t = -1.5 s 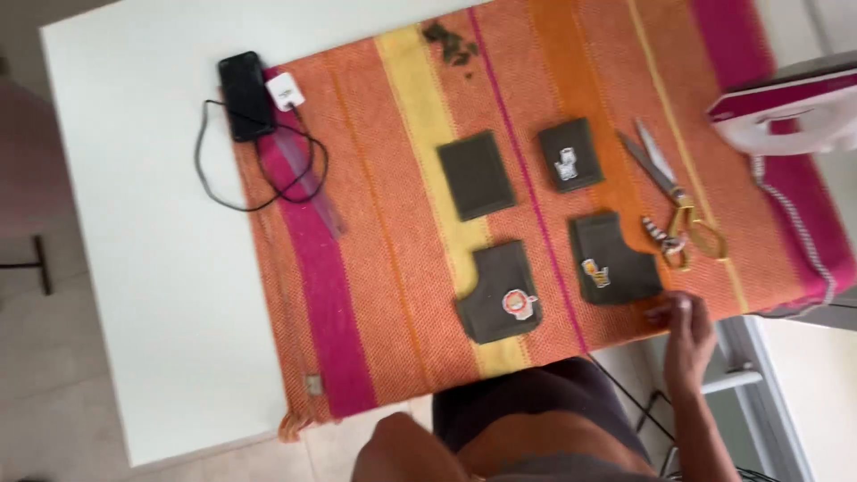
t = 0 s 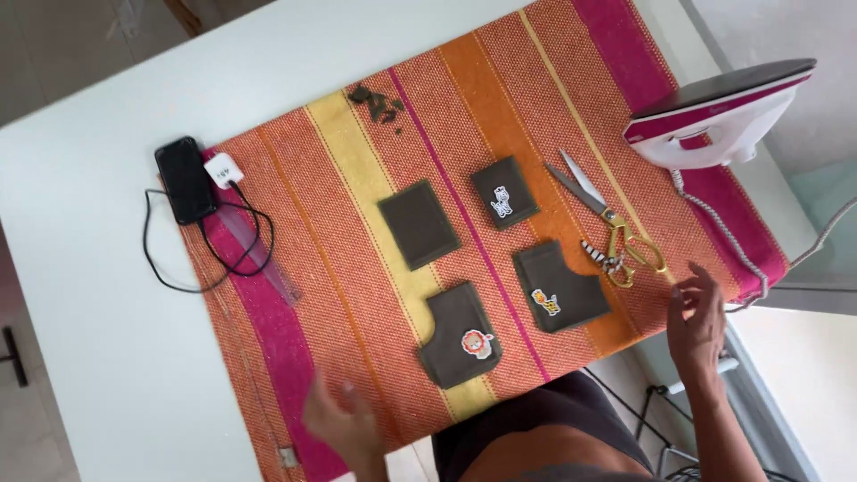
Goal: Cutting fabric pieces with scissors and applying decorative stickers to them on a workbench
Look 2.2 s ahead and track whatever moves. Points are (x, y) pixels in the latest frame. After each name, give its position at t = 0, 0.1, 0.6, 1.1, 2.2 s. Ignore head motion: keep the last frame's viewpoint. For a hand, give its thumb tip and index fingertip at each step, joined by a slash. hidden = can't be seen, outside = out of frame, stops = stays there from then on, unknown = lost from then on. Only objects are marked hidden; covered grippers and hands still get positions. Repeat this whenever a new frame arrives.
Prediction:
left hand: (343, 385)/(321, 372) (329, 402)/(310, 395) (321, 424)/(312, 403) stops
right hand: (682, 294)/(690, 271) (688, 280)/(685, 264) (698, 242)/(688, 246) stops

